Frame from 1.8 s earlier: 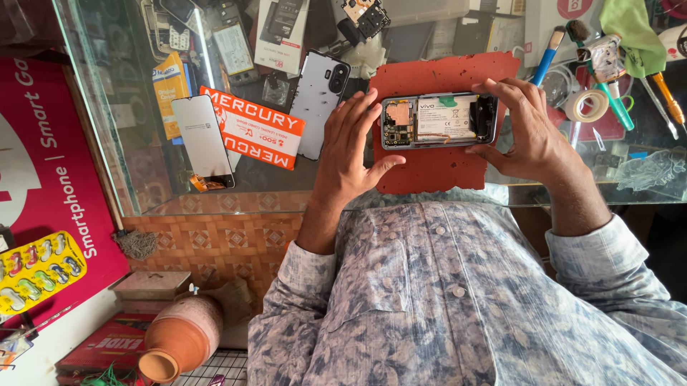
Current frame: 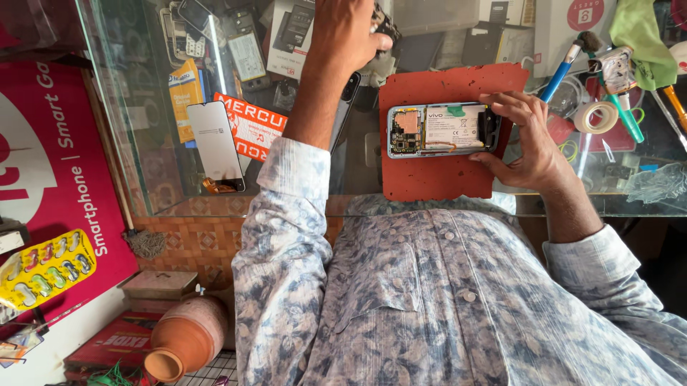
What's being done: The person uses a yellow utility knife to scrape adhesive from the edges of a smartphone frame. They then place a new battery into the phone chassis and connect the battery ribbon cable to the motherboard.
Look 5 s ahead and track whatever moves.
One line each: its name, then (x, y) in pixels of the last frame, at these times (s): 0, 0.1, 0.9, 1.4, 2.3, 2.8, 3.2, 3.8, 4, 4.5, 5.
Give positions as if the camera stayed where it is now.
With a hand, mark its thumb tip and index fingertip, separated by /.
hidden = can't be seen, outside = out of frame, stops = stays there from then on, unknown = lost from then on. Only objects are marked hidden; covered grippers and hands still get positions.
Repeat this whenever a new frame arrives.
black motherboard cover: hidden (383, 21) (383, 24) (358, 56) (383, 122) (406, 127) stops
right hand: (472, 155)/(495, 105) (473, 154)/(496, 104) (473, 154)/(495, 106) (475, 154)/(496, 104) (473, 152)/(496, 104) (471, 153)/(496, 102) (474, 152)/(493, 102) (479, 156)/(492, 94) stops

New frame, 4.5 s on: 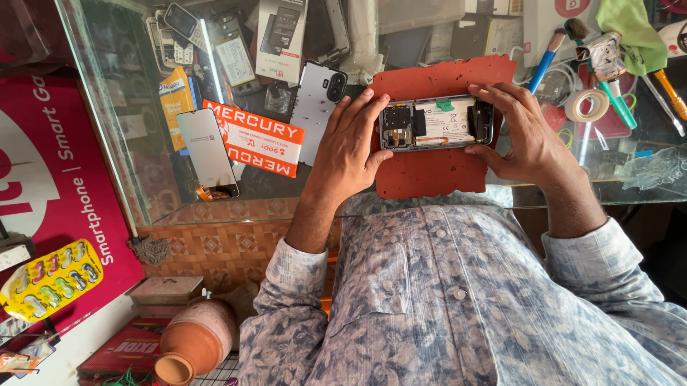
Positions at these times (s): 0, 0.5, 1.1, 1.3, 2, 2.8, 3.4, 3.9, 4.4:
black motherboard cover: (398, 124) (398, 124) (396, 123) (399, 122) (399, 122) (400, 124) (403, 124) (410, 123) (410, 109)
left hand: (392, 155)/(383, 96) (392, 155)/(382, 96) (392, 153)/(382, 95) (397, 152)/(389, 97) (401, 156)/(391, 98) (402, 159)/(394, 98) (402, 158)/(404, 96) (399, 150)/(404, 100) (402, 130)/(405, 103)
right hand: (471, 152)/(480, 89) (470, 150)/(479, 87) (469, 149)/(479, 86) (475, 147)/(490, 86) (483, 149)/(482, 92) (484, 153)/(488, 92) (481, 151)/(485, 90) (480, 159)/(474, 108) (478, 131)/(470, 104)

